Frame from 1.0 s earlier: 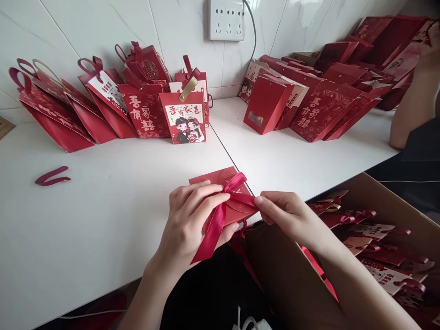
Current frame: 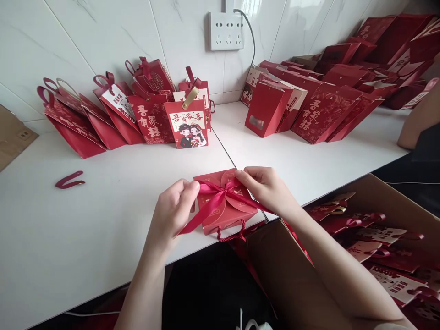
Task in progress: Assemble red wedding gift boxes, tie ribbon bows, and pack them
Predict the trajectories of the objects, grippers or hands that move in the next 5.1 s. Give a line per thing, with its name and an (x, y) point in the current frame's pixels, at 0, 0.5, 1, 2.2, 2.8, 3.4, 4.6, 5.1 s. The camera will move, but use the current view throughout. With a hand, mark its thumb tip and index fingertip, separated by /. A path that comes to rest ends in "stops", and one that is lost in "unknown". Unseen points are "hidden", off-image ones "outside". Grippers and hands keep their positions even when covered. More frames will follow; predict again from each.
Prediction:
left hand: (196, 180)/(191, 203) (199, 182)/(193, 201) (194, 188)/(180, 211) (215, 192)/(216, 186) (205, 184)/(198, 182) (224, 192)/(236, 188) (225, 194)/(236, 191) (200, 184)/(202, 192)
right hand: (233, 170)/(253, 189) (242, 173)/(254, 193) (243, 174)/(256, 195) (227, 235)/(215, 232) (270, 199)/(263, 181) (251, 206)/(251, 198) (261, 225)/(266, 247) (236, 227)/(243, 162)

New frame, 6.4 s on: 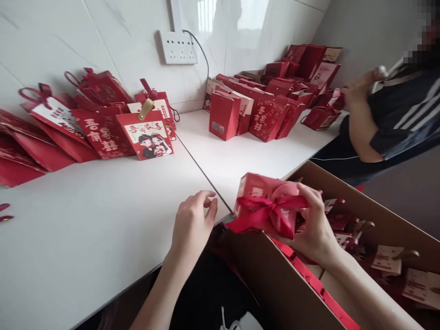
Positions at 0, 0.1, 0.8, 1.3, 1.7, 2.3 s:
red gift box with ribbon bow: (268, 206) (288, 200) (312, 241) (293, 247) (291, 244) (286, 237)
left hand: (216, 203)/(219, 201) (226, 205)/(229, 204) (266, 250)/(271, 233) (265, 251)/(271, 227) (272, 254)/(274, 238) (286, 257)/(274, 243)
right hand: (270, 227)/(301, 182) (284, 222)/(315, 183) (333, 248)/(324, 237) (291, 274)/(301, 240) (294, 267)/(298, 241) (297, 231)/(292, 214)

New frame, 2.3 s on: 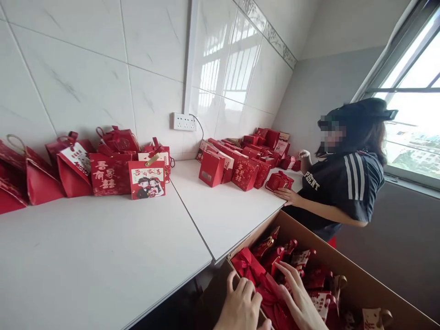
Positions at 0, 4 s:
red gift box with ribbon bow: (271, 295) (204, 268)
red gift box with ribbon bow: (279, 182) (198, 199)
left hand: (272, 321)/(258, 303) (123, 261)/(128, 285)
right hand: (280, 285)/(273, 265) (207, 210)/(210, 184)

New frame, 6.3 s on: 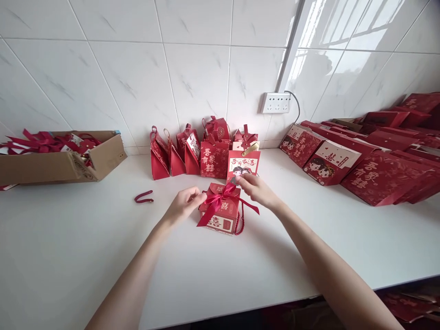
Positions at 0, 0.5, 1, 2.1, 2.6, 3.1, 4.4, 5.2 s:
red gift box with ribbon bow: (221, 208) (220, 211) (225, 207) (219, 207) (215, 207) (213, 210) (225, 215) (225, 217)
left hand: (207, 194)/(197, 205) (210, 193)/(202, 204) (208, 190)/(205, 197) (210, 199)/(203, 206) (208, 197)/(210, 193) (207, 196)/(209, 197) (218, 203)/(220, 205) (219, 203)/(220, 205)
right hand: (234, 176)/(240, 188) (232, 188)/(240, 197) (235, 187)/(235, 194) (236, 214)/(247, 223) (225, 208)/(234, 221) (230, 225)/(238, 232) (199, 239)/(186, 274) (242, 223)/(252, 235)

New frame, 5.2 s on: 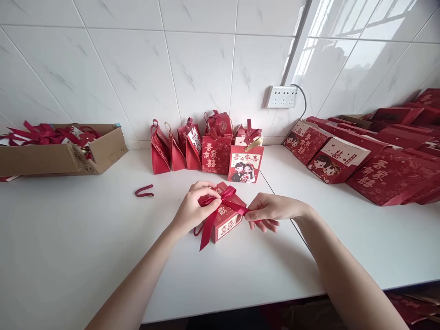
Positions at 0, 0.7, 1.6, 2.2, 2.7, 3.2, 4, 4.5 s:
red gift box with ribbon bow: (225, 212) (225, 213) (224, 206) (221, 207) (223, 203) (222, 204) (220, 192) (224, 189)
left hand: (219, 198)/(220, 200) (220, 195)/(219, 194) (205, 183)/(200, 198) (208, 188)/(199, 201) (208, 190)/(199, 201) (201, 181)/(202, 198) (226, 214)/(226, 220) (226, 216)/(224, 223)
right hand: (243, 219)/(253, 231) (224, 180)/(236, 192) (237, 183)/(242, 194) (236, 183)/(242, 195) (238, 184)/(244, 194) (247, 183)/(244, 178) (222, 215)/(244, 169) (224, 214)/(249, 169)

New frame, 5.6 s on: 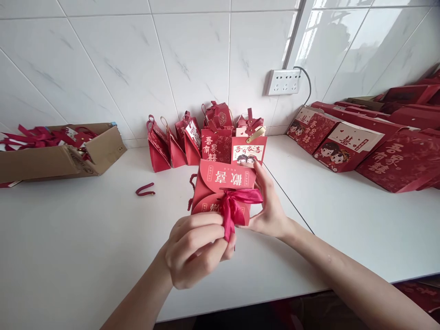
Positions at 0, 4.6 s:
left hand: (225, 228)/(224, 252) (223, 205)/(221, 210)
right hand: (228, 223)/(257, 164) (355, 234)/(347, 227)

